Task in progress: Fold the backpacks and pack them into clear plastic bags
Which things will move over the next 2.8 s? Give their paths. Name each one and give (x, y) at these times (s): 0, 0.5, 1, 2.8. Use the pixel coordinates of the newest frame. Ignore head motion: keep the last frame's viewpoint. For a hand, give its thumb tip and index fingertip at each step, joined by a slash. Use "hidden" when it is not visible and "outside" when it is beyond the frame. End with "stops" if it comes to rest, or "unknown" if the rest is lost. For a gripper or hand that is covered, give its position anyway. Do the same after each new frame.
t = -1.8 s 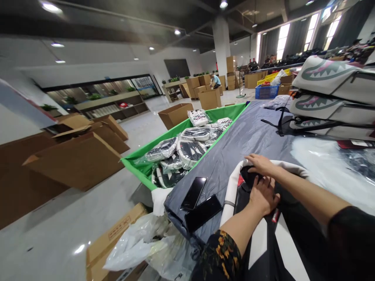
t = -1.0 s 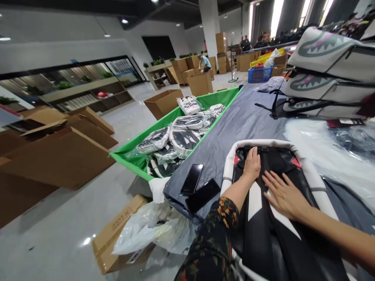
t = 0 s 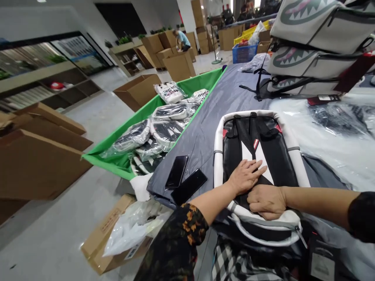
white backpack with black back panel: (258, 172) (270, 204) (266, 195) (262, 191)
left hand: (259, 173)/(266, 165) (269, 216)/(261, 183) (273, 184)/(267, 161) (354, 164)/(351, 180)
right hand: (259, 211)/(258, 213) (264, 181)/(256, 169) (289, 151)/(282, 148) outside

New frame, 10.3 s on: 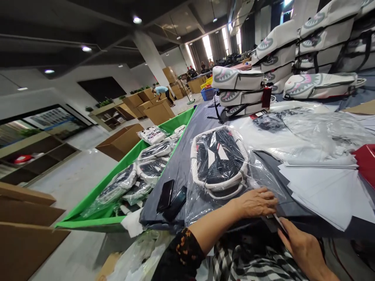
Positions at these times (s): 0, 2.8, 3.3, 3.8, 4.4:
left hand: (271, 212)/(272, 215) (186, 219)/(192, 228) (184, 232)/(185, 222) (177, 213)/(185, 215) (228, 206)/(216, 195)

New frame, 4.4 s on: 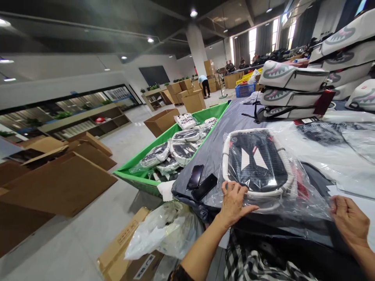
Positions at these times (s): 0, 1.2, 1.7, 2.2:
left hand: (260, 209)/(248, 193) (253, 190)/(249, 196) (258, 191)/(246, 195) (257, 190)/(246, 196)

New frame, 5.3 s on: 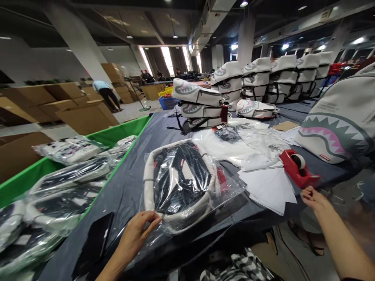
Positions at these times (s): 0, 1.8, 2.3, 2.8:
white backpack with black back panel: (179, 182) (191, 177) (170, 169) outside
clear plastic bag: (185, 186) (191, 183) (161, 174) outside
left hand: (162, 218)/(158, 222) (152, 193)/(154, 198) (170, 210)/(156, 188) outside

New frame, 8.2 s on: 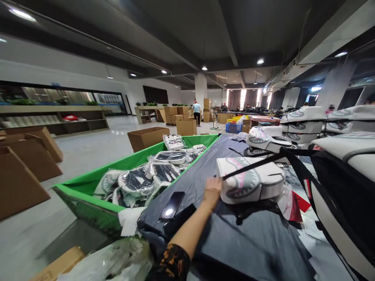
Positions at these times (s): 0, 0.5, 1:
white backpack with pink shark mouth: (346, 191) (308, 201) (287, 220)
left hand: (218, 187)/(223, 182) (247, 199)/(249, 193) (209, 204)/(205, 203)

